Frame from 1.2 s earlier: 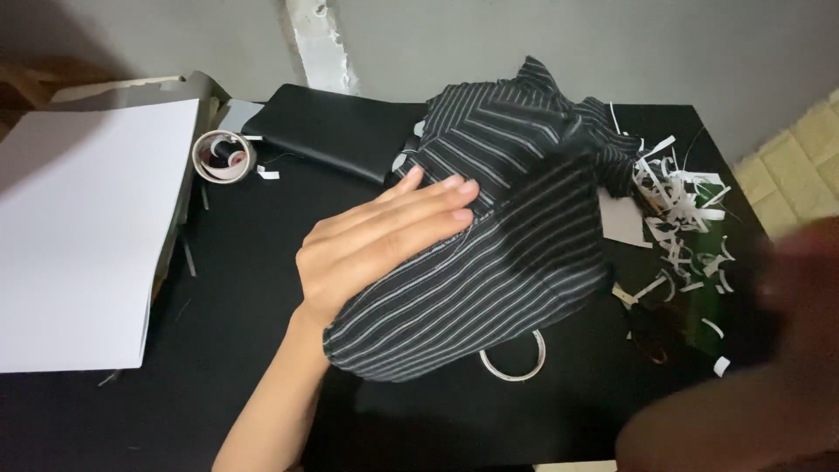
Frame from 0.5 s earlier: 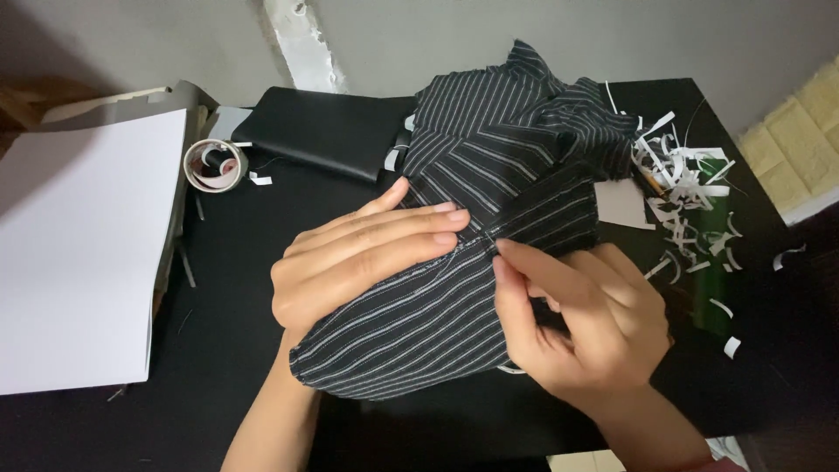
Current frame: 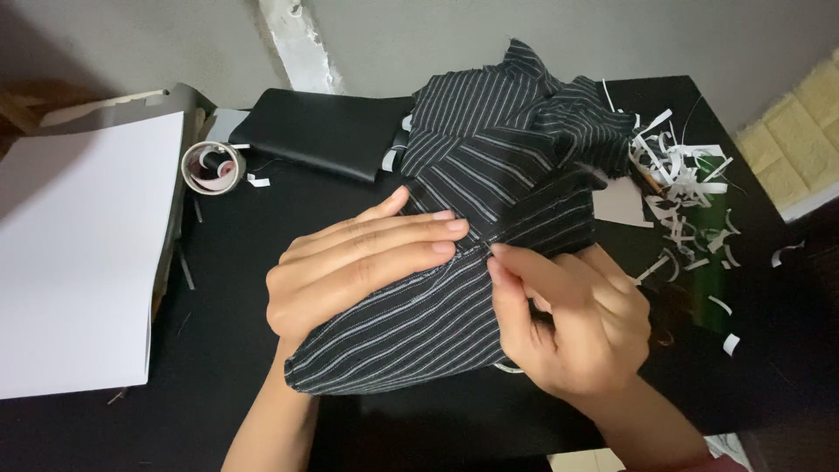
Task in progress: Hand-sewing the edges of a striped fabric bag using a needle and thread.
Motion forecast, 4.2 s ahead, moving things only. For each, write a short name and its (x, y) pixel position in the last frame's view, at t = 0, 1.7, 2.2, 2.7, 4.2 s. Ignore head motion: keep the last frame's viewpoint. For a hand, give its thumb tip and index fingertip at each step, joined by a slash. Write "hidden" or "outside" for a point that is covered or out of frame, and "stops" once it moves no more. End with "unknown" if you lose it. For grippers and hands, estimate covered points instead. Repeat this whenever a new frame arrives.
black striped fabric bag: (452, 265) (298, 182) (400, 233) (450, 260) (461, 263)
sewing needle with black thread: (486, 245) hidden hidden (491, 228) (488, 242)
left hand: (431, 283)/(455, 246) (202, 174)/(223, 123) (349, 223)/(376, 184) (424, 264)/(455, 232) (437, 281)/(462, 246)

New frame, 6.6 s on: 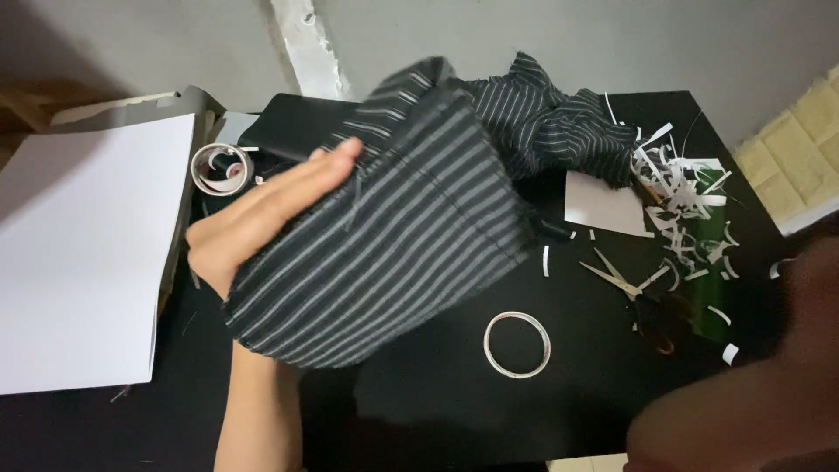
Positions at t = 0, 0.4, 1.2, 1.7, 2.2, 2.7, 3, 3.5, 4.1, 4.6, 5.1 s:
black striped fabric bag: (387, 216) (442, 267) (459, 262) (461, 261) (467, 264) (475, 285) (463, 289) (317, 180) (412, 236) (463, 254) (463, 255)
sewing needle with black thread: hidden (497, 267) (495, 229) (498, 238) (501, 247) (512, 257) hidden hidden hidden (501, 229) (499, 230)
left hand: (305, 195)/(345, 161) (412, 243)/(450, 218) (429, 258)/(466, 230) (438, 268)/(471, 240) (448, 275)/(477, 239) (485, 283)/(506, 262) (477, 278)/(498, 261) (230, 169)/(235, 115) (329, 221)/(377, 173) (432, 257)/(470, 224) (427, 260)/(470, 230)

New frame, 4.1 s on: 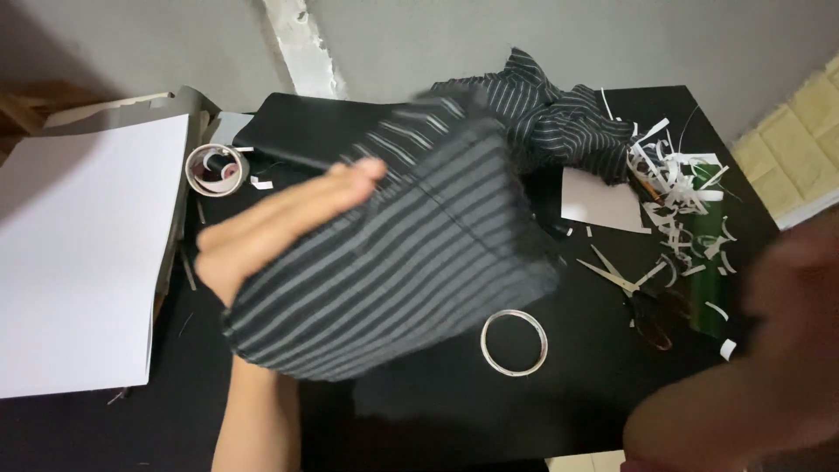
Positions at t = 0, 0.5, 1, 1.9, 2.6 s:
black striped fabric bag: (400, 243) (452, 261) (452, 262) (464, 269) (453, 274)
sewing needle with black thread: hidden (493, 232) (491, 233) (498, 249) (496, 243)
left hand: (315, 229)/(364, 179) (420, 265)/(459, 229) (414, 268)/(459, 236) (446, 286)/(477, 248) (461, 271)/(479, 245)
right hand: (778, 254)/(790, 254) (505, 247)/(513, 239) (500, 251)/(513, 239) (515, 261)/(522, 253) (523, 247)/(517, 247)

